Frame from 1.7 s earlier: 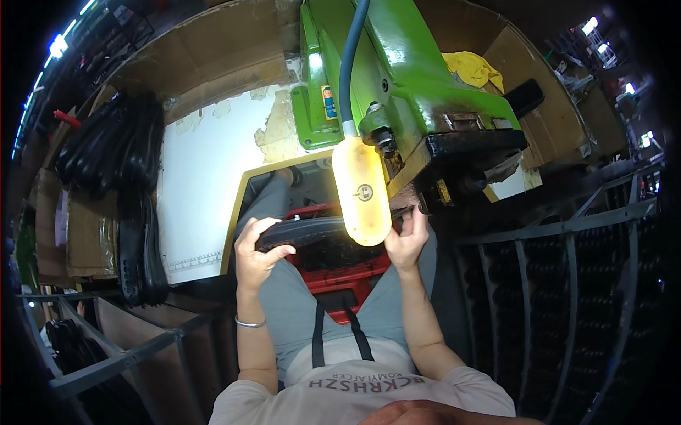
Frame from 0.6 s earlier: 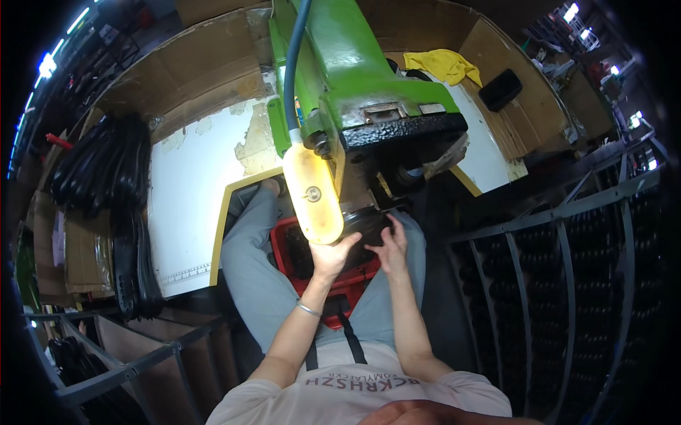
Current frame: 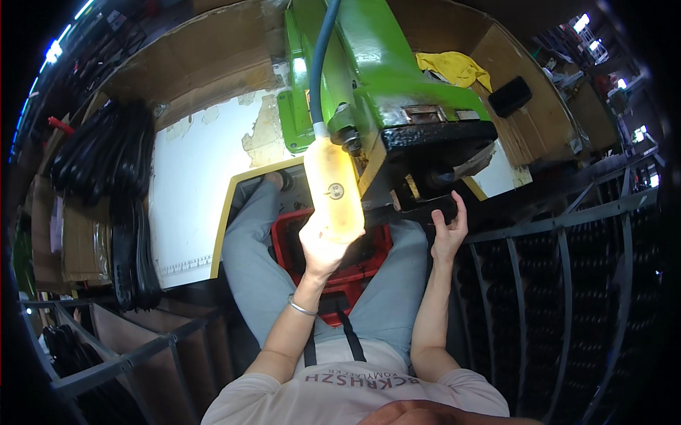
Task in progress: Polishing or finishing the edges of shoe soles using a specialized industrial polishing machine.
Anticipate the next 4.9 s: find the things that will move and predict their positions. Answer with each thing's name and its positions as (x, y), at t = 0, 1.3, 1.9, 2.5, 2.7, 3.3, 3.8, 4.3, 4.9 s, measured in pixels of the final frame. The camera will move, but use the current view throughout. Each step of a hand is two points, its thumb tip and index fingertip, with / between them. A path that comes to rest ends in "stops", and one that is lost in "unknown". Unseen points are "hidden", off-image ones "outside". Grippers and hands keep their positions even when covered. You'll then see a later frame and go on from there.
black rubber shoe sole: (394, 215) (370, 216) (310, 229) (365, 220) (379, 223) (310, 233) (389, 215) (353, 221) (470, 111)
left hand: (362, 229)/(345, 206) (323, 232)/(307, 219) (274, 250)/(267, 239) (359, 234)/(342, 217) (362, 237)/(343, 216) (279, 259)/(269, 234) (372, 236)/(355, 207) (284, 270)/(272, 241) (241, 258)/(220, 244)
right hand: (432, 210)/(450, 193) (427, 212)/(459, 187) (354, 228)/(379, 201) (367, 226)/(371, 209) (403, 222)/(417, 213) (375, 228)/(397, 212) (446, 210)/(465, 199) (372, 223)/(402, 196) (460, 127)/(461, 110)

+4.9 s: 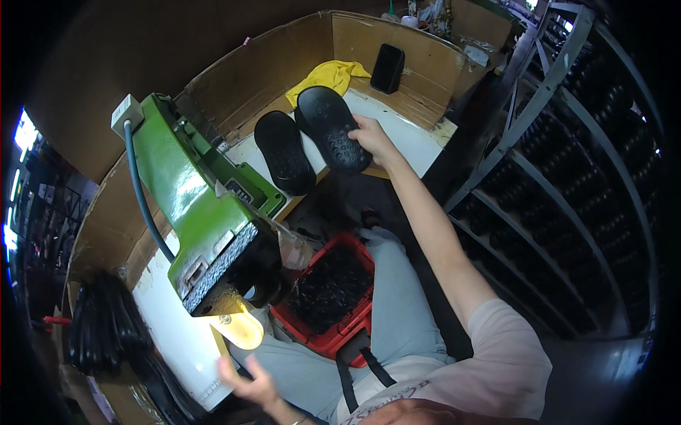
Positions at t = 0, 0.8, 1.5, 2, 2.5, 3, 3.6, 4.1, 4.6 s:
black rubber shoe sole: (333, 130) (317, 134) hidden hidden hidden hidden (292, 116) stops
black rubber shoe sole: (176, 391) (178, 397) (180, 389) (313, 305) (275, 311) (280, 313) (316, 280) (319, 275) (280, 319)
left hand: (247, 360)/(224, 359) (199, 424)/(186, 424) outside (312, 341)/(290, 333) (279, 329)/(254, 328) (284, 331)/(267, 329) (320, 290)/(303, 285) (305, 298)/(278, 290) (255, 351)/(242, 348)
right hand: (351, 137)/(343, 120) (337, 139)/(338, 134) (347, 258)/(343, 244) (363, 255)/(358, 206) (324, 262)/(337, 205) (302, 300)/(316, 257) (329, 288)/(324, 267) (361, 245)/(370, 217) (334, 278)/(335, 245)

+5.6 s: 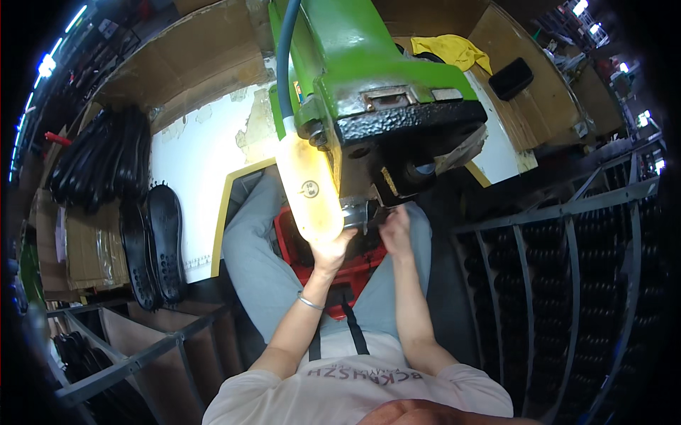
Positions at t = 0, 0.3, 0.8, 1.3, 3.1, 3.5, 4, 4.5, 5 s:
black rubber shoe sole: (359, 214) (379, 208) (301, 240) (390, 237) hidden hidden hidden hidden (397, 49)
black rubber shoe sole: (167, 242) (167, 242) (167, 242) (167, 242) (235, 277) (372, 214) (306, 223) (341, 220) (352, 213)
left hand: (353, 226)/(333, 212) (333, 230)/(312, 211) (281, 272)/(258, 259) (349, 263)/(335, 230) (242, 307)/(220, 302) (335, 246)/(311, 229) (268, 246)/(252, 232) (327, 224)/(320, 212) (350, 224)/(337, 209)
right hand: (379, 217)/(383, 201) (432, 199)/(458, 187) (362, 223)/(400, 183) (392, 262)/(402, 223) (366, 193)/(368, 179) (429, 204)/(454, 167) (361, 214)/(401, 168) (332, 222)/(373, 186) (359, 225)/(361, 208)

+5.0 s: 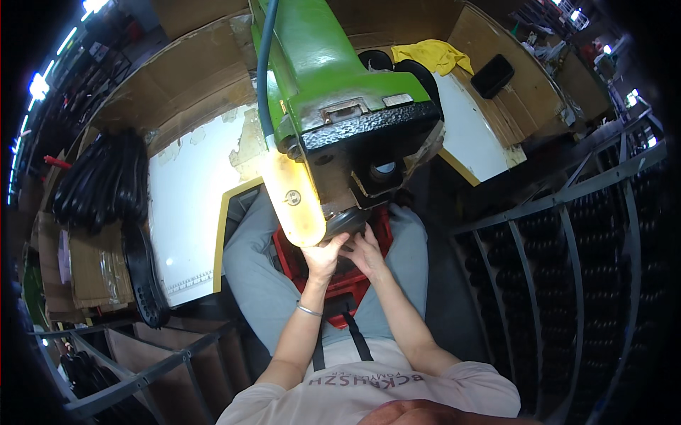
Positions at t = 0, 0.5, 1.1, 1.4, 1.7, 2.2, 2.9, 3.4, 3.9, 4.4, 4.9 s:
black rubber shoe sole: (347, 221) (376, 213) (328, 225) (293, 238) (317, 227) (355, 220) (278, 243) (420, 212) (430, 98) (410, 64) (410, 64)
black rubber shoe sole: (143, 273) (143, 273) (143, 273) (143, 273) (143, 273) (143, 273) (143, 273) (143, 273) (151, 276) (350, 234) (301, 233)
left hand: (345, 232)/(331, 219) (364, 225)/(349, 216) (279, 249)/(262, 242) (261, 264)/(246, 259) (331, 236)/(314, 217) (355, 233)/(331, 215) (263, 272)/(243, 258) (187, 291)/(159, 278) (153, 306)/(138, 300) (318, 272)/(307, 256) (289, 254)/(268, 244)
right hand: (356, 233)/(357, 217) (408, 211)/(431, 194) (392, 216)/(417, 183) (349, 225)/(358, 205) (341, 231)/(355, 204) (381, 223)/(382, 206) (346, 226)/(370, 196) (445, 221)/(442, 187) (438, 108)/(445, 100) (404, 223)/(425, 182) (374, 210)/(407, 173)

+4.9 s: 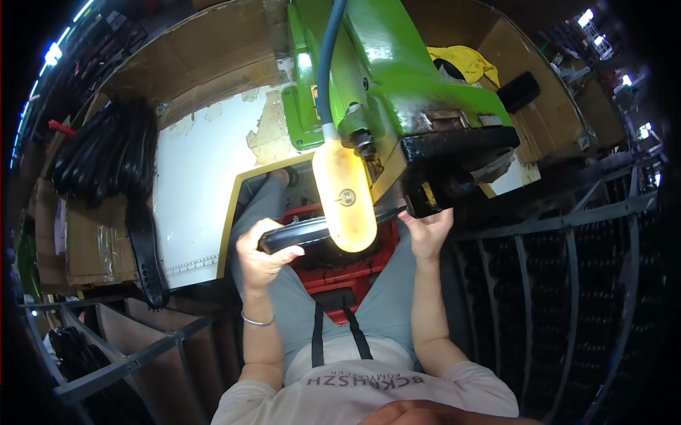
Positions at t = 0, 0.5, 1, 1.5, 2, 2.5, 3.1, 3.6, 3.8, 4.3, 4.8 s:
black rubber shoe sole: (325, 228) (332, 229) (375, 218) (393, 217) (323, 228) (350, 224) (360, 219) (323, 228) (345, 227) (374, 218) (399, 216)
left hand: (306, 248)/(284, 234) (323, 241)/(309, 228) (367, 233)/(355, 217) (360, 229)/(342, 205) (270, 247)/(257, 238) (343, 238)/(314, 231) (345, 230)/(312, 225) (299, 245)/(276, 240) (345, 234)/(333, 223) (371, 228)/(351, 213) (345, 238)/(321, 216)
right hand: (397, 211)/(432, 179) (348, 225)/(384, 202) (371, 231)/(371, 213) (422, 216)/(442, 199) (387, 231)/(424, 200) (424, 221)/(460, 205) (435, 206)/(461, 186) (380, 225)/(397, 199) (381, 220)/(393, 201) (375, 222)/(382, 200) (451, 206)/(479, 191)

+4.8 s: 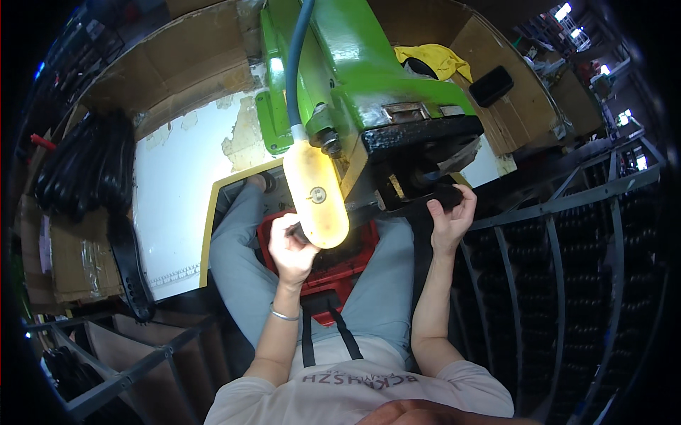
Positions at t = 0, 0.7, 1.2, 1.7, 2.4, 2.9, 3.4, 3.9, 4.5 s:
black rubber shoe sole: (375, 212) (368, 246) (398, 80) (402, 70) (402, 70) (402, 70) (402, 70) (402, 70) hidden
black rubber shoe sole: (129, 268) (129, 268) (129, 268) (133, 259) (358, 229) (306, 226) (322, 226) (348, 213) (380, 207)
left hand: (325, 238)/(300, 218) (335, 290)/(343, 292) (185, 269)/(177, 260) (161, 303)/(145, 292) (302, 264)/(292, 242) (270, 251)/(257, 235) (311, 231)/(301, 213) (339, 226)/(328, 212) (350, 224)/(334, 203)
right hand: (428, 201)/(455, 184) (361, 259)/(386, 222) (393, 86)/(398, 75) (356, 169)/(346, 161) (404, 220)/(431, 187) (370, 211)/(400, 178) (339, 217)/(364, 202) (345, 223)/(348, 204) (422, 202)/(445, 182)

